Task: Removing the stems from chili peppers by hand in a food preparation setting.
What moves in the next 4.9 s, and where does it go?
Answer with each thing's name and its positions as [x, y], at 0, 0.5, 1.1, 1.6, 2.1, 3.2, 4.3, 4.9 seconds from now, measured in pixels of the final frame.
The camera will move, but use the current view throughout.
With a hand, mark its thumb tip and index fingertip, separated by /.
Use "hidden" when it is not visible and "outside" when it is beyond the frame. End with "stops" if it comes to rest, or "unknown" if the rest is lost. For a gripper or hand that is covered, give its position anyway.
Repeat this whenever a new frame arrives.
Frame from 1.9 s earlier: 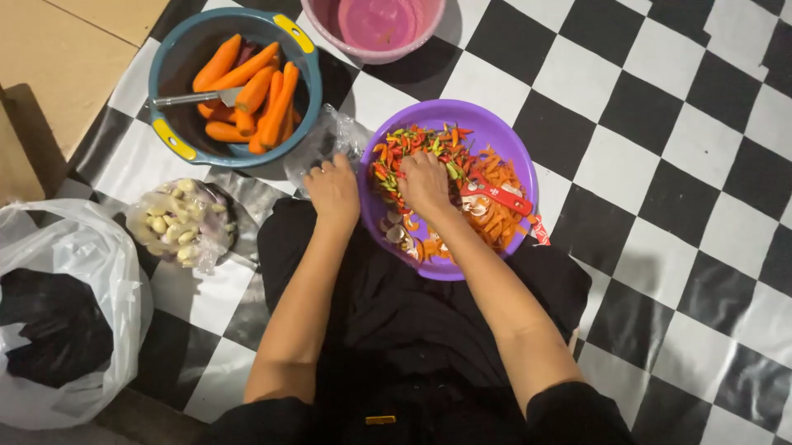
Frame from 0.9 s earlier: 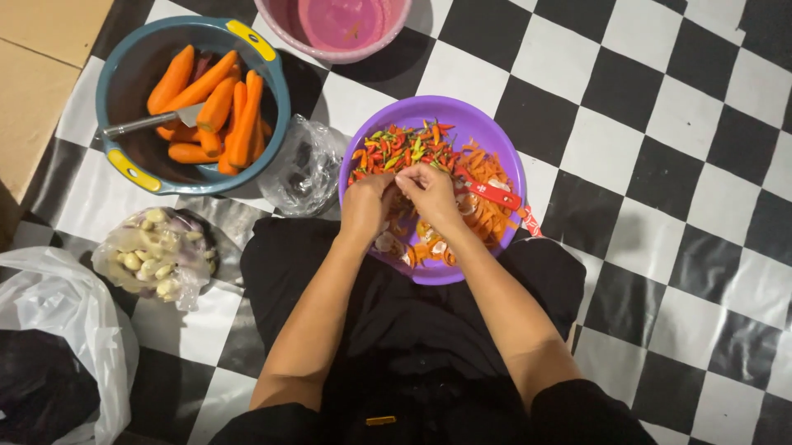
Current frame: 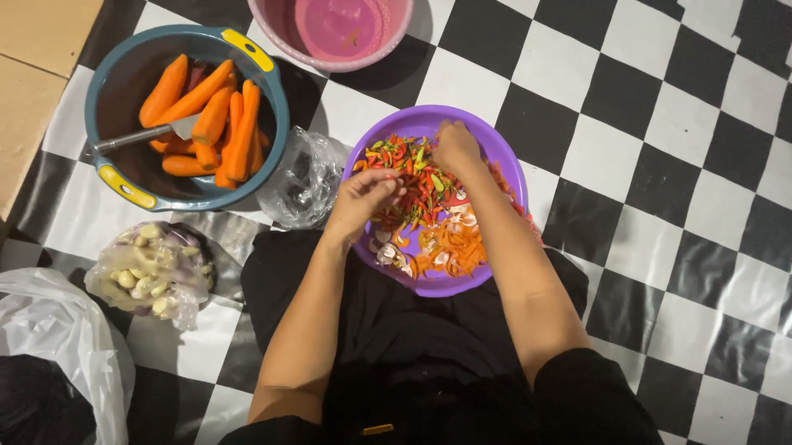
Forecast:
handful of chili peppers: hidden hidden hidden hidden hidden [442, 192] [425, 208] [425, 209]
orange chili pepper: hidden [435, 139] [403, 185] [296, 172] hidden hidden hidden hidden
left hand: [393, 184]/[396, 173] [388, 178]/[388, 173] [401, 195]/[402, 185] [301, 176]/[295, 177] [329, 196]/[300, 168] [410, 192]/[405, 172] [402, 184]/[403, 176] [398, 182]/[397, 176]
right hand: [437, 150]/[444, 137] [428, 148]/[433, 137] [412, 176]/[411, 179] [410, 223]/[402, 203] [452, 158]/[444, 153] [438, 177]/[441, 169] [416, 195]/[419, 191] [416, 195]/[419, 189]

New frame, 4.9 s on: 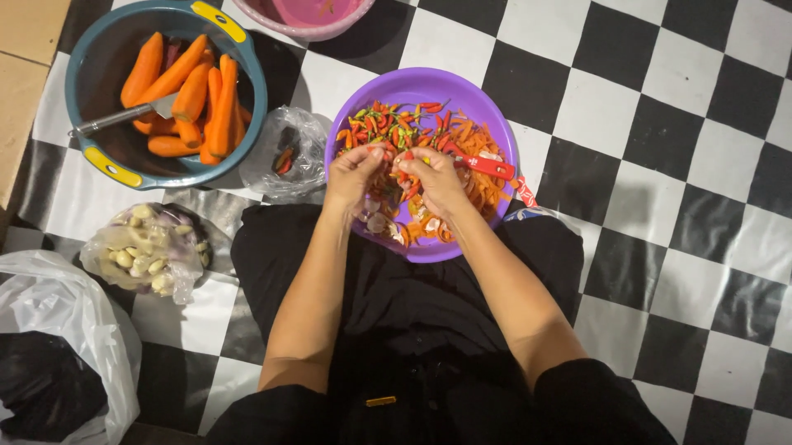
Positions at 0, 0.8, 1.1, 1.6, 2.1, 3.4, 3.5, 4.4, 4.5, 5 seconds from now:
left hand: [379, 150]/[379, 144] [394, 168]/[394, 174] [390, 174]/[385, 165] [321, 156]/[319, 156] [402, 179]/[399, 156] [376, 151]/[373, 151] [366, 147]/[364, 144] [382, 166]/[383, 168] [366, 158]/[371, 162] [379, 161]/[379, 157]
right hand: [400, 163]/[402, 156] [395, 183]/[393, 174] [393, 167]/[394, 160] [411, 150]/[411, 152] [399, 159]/[394, 156] [395, 161]/[396, 158] [401, 157]/[401, 155] [386, 184]/[385, 181] [389, 186]/[385, 180] [385, 172]/[383, 167]

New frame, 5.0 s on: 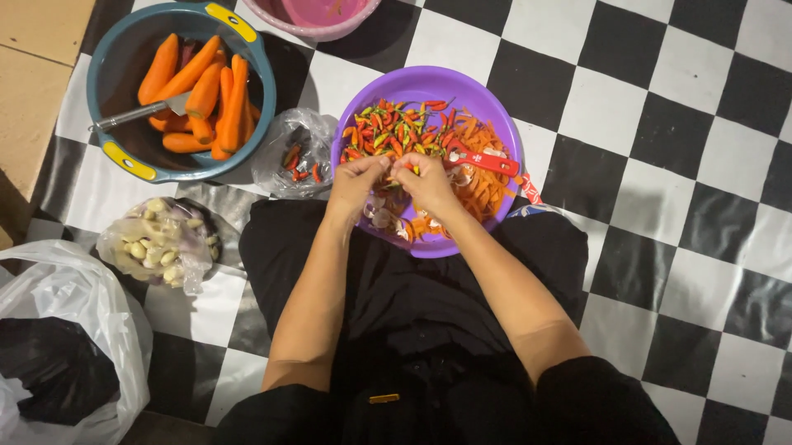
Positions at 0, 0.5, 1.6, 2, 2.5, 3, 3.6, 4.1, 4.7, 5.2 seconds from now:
handful of chili peppers: [412, 173] [422, 188] [417, 186] [414, 189] [413, 177] [411, 189] [425, 196] [414, 184] [416, 174] [426, 192]
left hand: [388, 161]/[388, 157] [312, 155]/[302, 156] [375, 167]/[377, 163] [396, 170]/[394, 159] [395, 174]/[395, 166] [310, 163]/[309, 160] [402, 178]/[400, 173] [380, 165]/[380, 157] [386, 165]/[385, 157] [398, 170]/[400, 158]
right hand: [394, 172]/[392, 167] [406, 161]/[395, 160] [406, 156]/[401, 152] [395, 155]/[399, 161] [399, 159]/[402, 165] [399, 158]/[397, 188] [418, 138]/[393, 165] [398, 168]/[396, 171] [396, 167]/[395, 162] [405, 152]/[404, 166]

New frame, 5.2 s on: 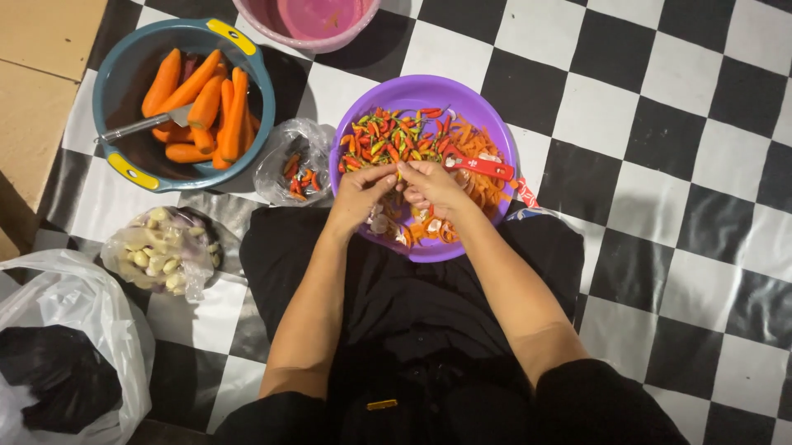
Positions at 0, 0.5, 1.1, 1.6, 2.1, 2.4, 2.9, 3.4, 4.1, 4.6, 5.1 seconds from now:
left hand: [395, 179]/[396, 167] [376, 168]/[376, 166] [287, 160]/[301, 163] [409, 186]/[412, 176] [393, 179]/[398, 176] [358, 170]/[357, 160] [396, 193]/[393, 175] [387, 185]/[387, 179] [424, 204]/[423, 188] [395, 187]/[395, 175] [303, 171]/[295, 167]
right hand: [401, 162]/[401, 175] [403, 155]/[399, 172] [415, 145]/[403, 165] [430, 138]/[398, 159] [423, 145]/[397, 165] [407, 192]/[403, 187] [393, 182]/[395, 171] [401, 165]/[402, 172] [452, 138]/[414, 156] [399, 165]/[402, 175] [405, 206]/[408, 205]

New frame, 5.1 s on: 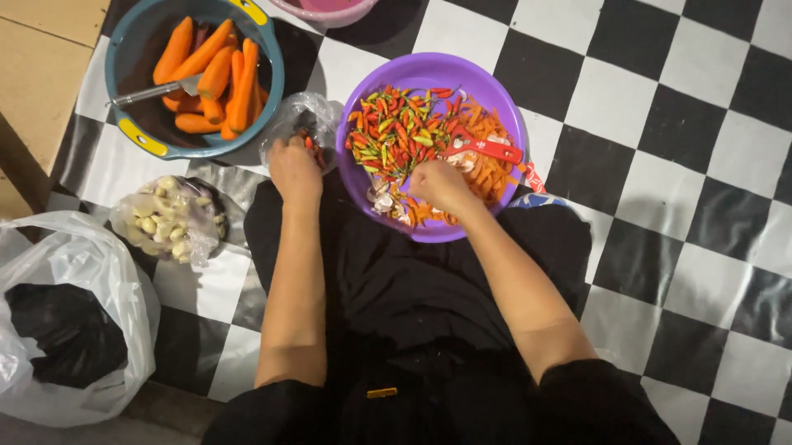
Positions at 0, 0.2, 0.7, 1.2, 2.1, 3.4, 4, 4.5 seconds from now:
red chili pepper: hidden hidden [397, 168] [341, 146] hidden hidden hidden hidden
red chili pepper: hidden hidden hidden hidden [389, 164] [304, 144] hidden hidden
left hand: [311, 151]/[304, 147] [334, 151]/[326, 141] [395, 179]/[394, 166] [341, 153]/[341, 151] [393, 182]/[394, 161] [309, 149]/[300, 143] [344, 152]/[347, 146] [385, 158]/[374, 136]
right hand: [414, 193]/[417, 191] [410, 207]/[416, 199] [402, 163]/[406, 157] [422, 159]/[429, 150] [390, 165]/[391, 159] [388, 189]/[373, 171] [408, 146]/[405, 140] [396, 160]/[394, 153]

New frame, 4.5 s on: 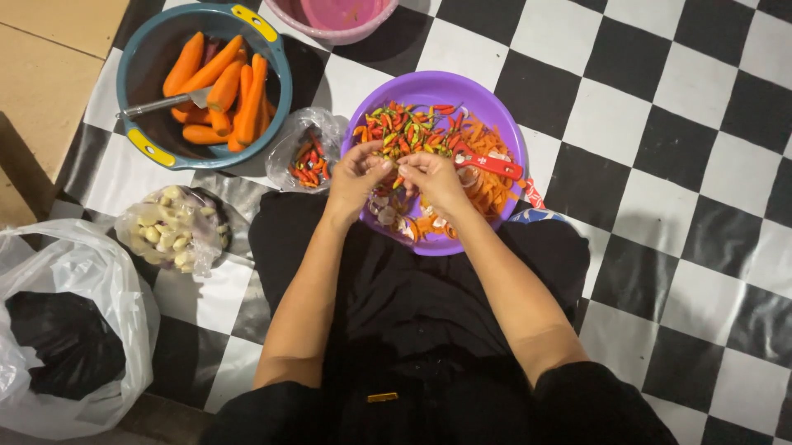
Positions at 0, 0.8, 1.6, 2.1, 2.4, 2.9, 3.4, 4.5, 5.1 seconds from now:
left hand: [390, 165]/[380, 144] [403, 180]/[399, 171] [386, 167]/[383, 162] [388, 169]/[384, 164] [364, 156]/[362, 153] [305, 154]/[304, 148] [359, 165]/[363, 157] [298, 154]/[299, 149] [352, 159]/[354, 153]
right hand: [401, 167]/[399, 161] [408, 167]/[405, 165] [409, 171]/[407, 165] [399, 176]/[398, 171] [412, 166]/[414, 170] [379, 206]/[377, 191] [393, 180]/[400, 172] [408, 180]/[405, 177] [388, 168]/[394, 165]

